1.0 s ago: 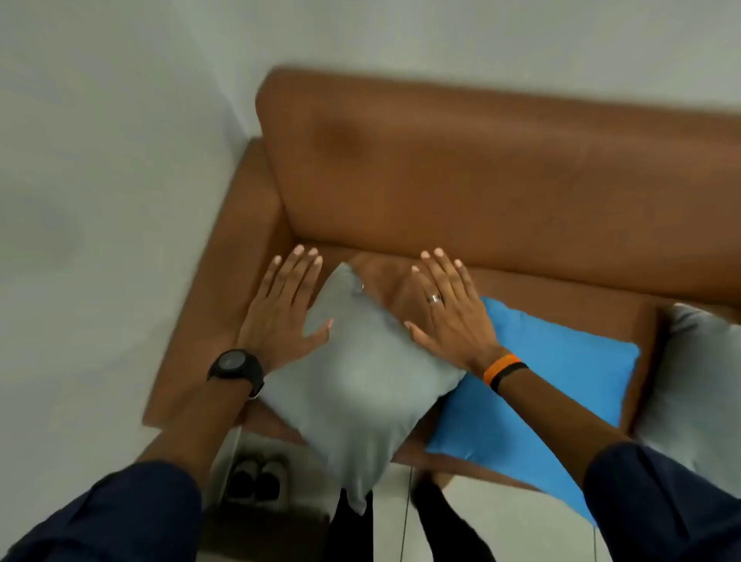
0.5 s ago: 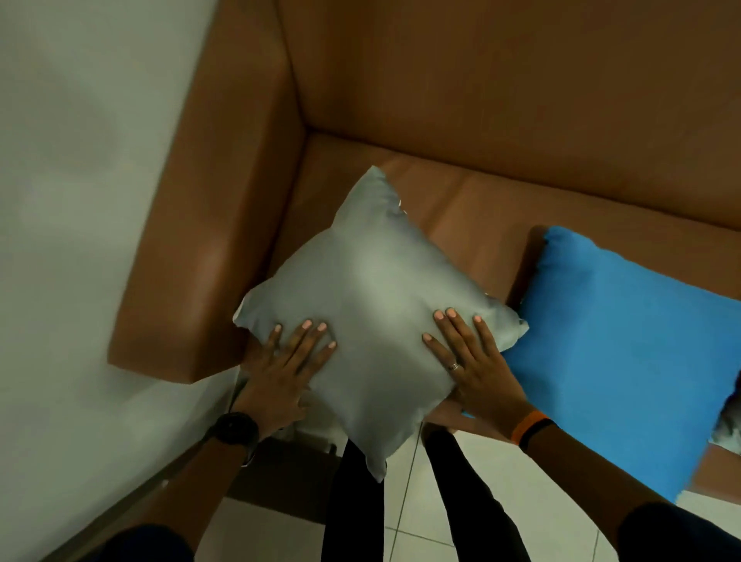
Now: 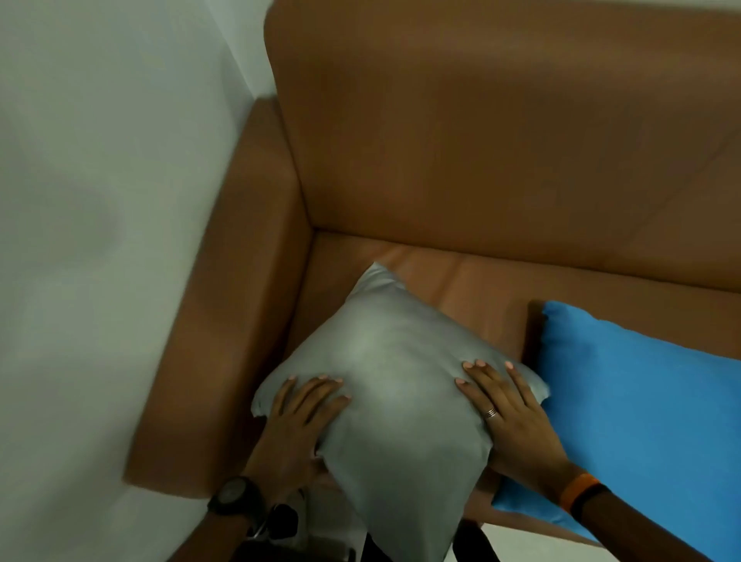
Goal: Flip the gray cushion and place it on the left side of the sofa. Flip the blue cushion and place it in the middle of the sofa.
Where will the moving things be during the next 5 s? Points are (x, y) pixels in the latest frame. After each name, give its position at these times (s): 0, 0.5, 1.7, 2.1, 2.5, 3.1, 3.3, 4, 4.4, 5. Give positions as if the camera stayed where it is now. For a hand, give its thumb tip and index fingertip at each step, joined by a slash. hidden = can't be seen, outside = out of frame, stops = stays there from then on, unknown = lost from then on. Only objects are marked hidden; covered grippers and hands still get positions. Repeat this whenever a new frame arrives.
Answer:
gray cushion with cream floral front: (399, 400) (378, 232) (446, 214) (489, 227) (446, 220) (401, 189) (413, 189) (391, 187) stops
blue cushion with patterned front: (643, 423) (643, 423) (643, 423) (643, 423) (643, 423) (643, 423) (643, 423) (643, 423) (643, 423) (666, 451)
left hand: (348, 460)/(348, 396) (327, 213)/(323, 188) (470, 299)/(463, 246) (473, 254)/(464, 171) (409, 240)/(370, 172) (313, 203)/(300, 189) (317, 206)/(300, 184) (493, 421)/(506, 375) (489, 484)/(548, 433) (641, 536)/(608, 447)
right hand: (466, 432)/(458, 372) (469, 229)/(477, 198) (525, 321)/(539, 260) (544, 308)/(559, 245) (504, 253)/(515, 255) (489, 174)/(486, 172) (494, 182)/(507, 160) (612, 389)/(618, 344) outside/(729, 459) outside/(723, 464)

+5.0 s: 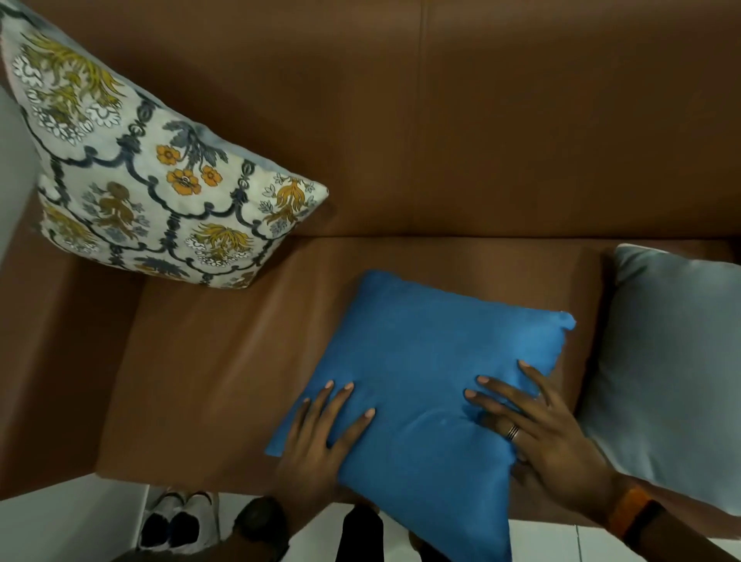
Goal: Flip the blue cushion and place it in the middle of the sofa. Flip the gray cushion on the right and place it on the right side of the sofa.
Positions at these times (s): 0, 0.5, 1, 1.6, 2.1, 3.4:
blue cushion with patterned front: (426, 400) (417, 231) (412, 166) (414, 160) (460, 175) (460, 175)
gray cushion with cream floral front: (677, 371) (677, 371) (677, 371) (677, 371) (677, 371) (665, 184)
left hand: (386, 487)/(370, 403) (329, 250)/(306, 189) (341, 190)/(311, 138) (399, 220)/(383, 154) (665, 501)/(691, 423) (732, 159)/(678, 116)
right hand: (494, 433)/(475, 405) (493, 192)/(497, 201) (470, 101)/(494, 85) (463, 205)/(507, 145) outside outside

